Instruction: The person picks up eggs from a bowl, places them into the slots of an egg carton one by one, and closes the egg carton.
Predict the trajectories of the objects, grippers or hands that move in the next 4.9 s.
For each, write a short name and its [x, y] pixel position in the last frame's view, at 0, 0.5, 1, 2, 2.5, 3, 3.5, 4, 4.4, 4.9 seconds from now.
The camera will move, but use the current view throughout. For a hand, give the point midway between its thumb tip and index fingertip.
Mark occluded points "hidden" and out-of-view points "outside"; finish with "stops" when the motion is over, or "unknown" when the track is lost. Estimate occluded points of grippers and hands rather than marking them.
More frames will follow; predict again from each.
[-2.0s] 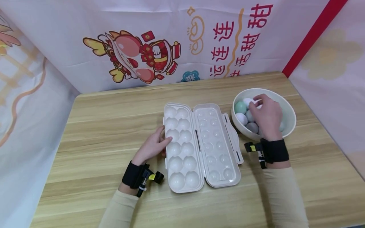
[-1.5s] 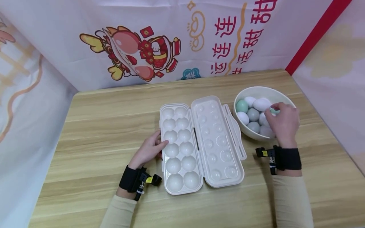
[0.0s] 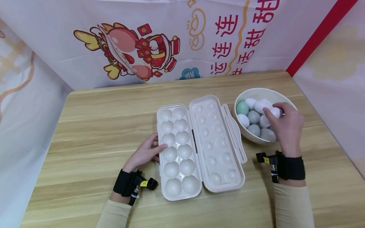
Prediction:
white egg: [275, 113] [267, 110] [268, 106] [205, 106] [186, 104] [172, 105] [166, 110] [162, 113] stops
right hand: [266, 107] [259, 104] [259, 99] [196, 102] [177, 103] [163, 106] [156, 109] [155, 113] [154, 116] [155, 117]

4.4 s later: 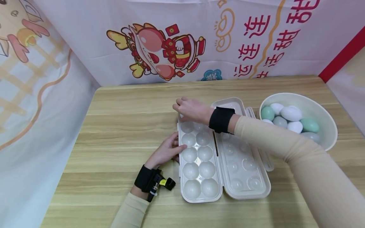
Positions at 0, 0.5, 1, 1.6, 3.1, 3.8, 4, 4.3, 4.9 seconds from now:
right hand: [176, 115] [177, 117] [178, 115] [199, 103] [272, 97] [283, 111] [284, 112] [284, 114] [286, 109]

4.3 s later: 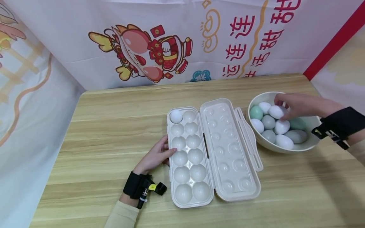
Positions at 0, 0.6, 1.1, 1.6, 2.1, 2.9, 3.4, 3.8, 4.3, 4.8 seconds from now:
white egg: [277, 112] [277, 106] [268, 98] [247, 93] [222, 96] [190, 114] stops
right hand: [272, 113] [273, 108] [266, 100] [246, 96] [221, 97] [189, 115] [187, 117] [186, 117] [188, 116] [202, 112]

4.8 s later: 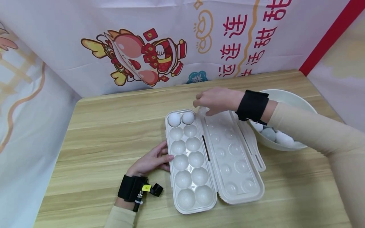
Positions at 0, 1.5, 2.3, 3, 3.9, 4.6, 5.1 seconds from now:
right hand: [199, 114] [250, 106] [266, 110] [266, 106] [269, 106] [272, 110] [274, 106]

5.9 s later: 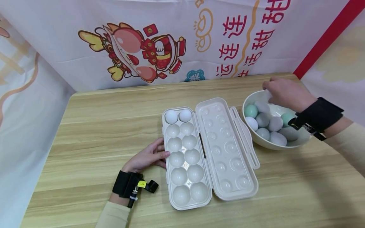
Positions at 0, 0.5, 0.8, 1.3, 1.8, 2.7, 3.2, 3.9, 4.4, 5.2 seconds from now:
white egg: [267, 96] [257, 91] [250, 89] [236, 89] [221, 92] [205, 104] [196, 111] [175, 126] [169, 131] [170, 131]
right hand: [262, 98] [251, 92] [244, 91] [231, 90] [216, 92] [201, 105] [191, 110] [170, 122] [165, 127] [166, 130]

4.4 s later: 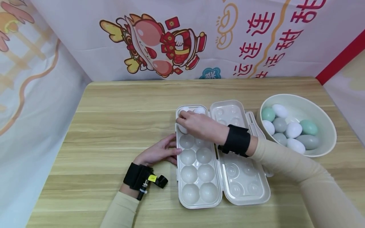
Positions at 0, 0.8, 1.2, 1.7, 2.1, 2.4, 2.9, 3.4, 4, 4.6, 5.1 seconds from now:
right hand: [180, 124] [180, 128] [183, 128] [195, 118] [211, 105] [229, 96] [264, 90] [281, 92] [279, 104] [275, 108] [272, 112]

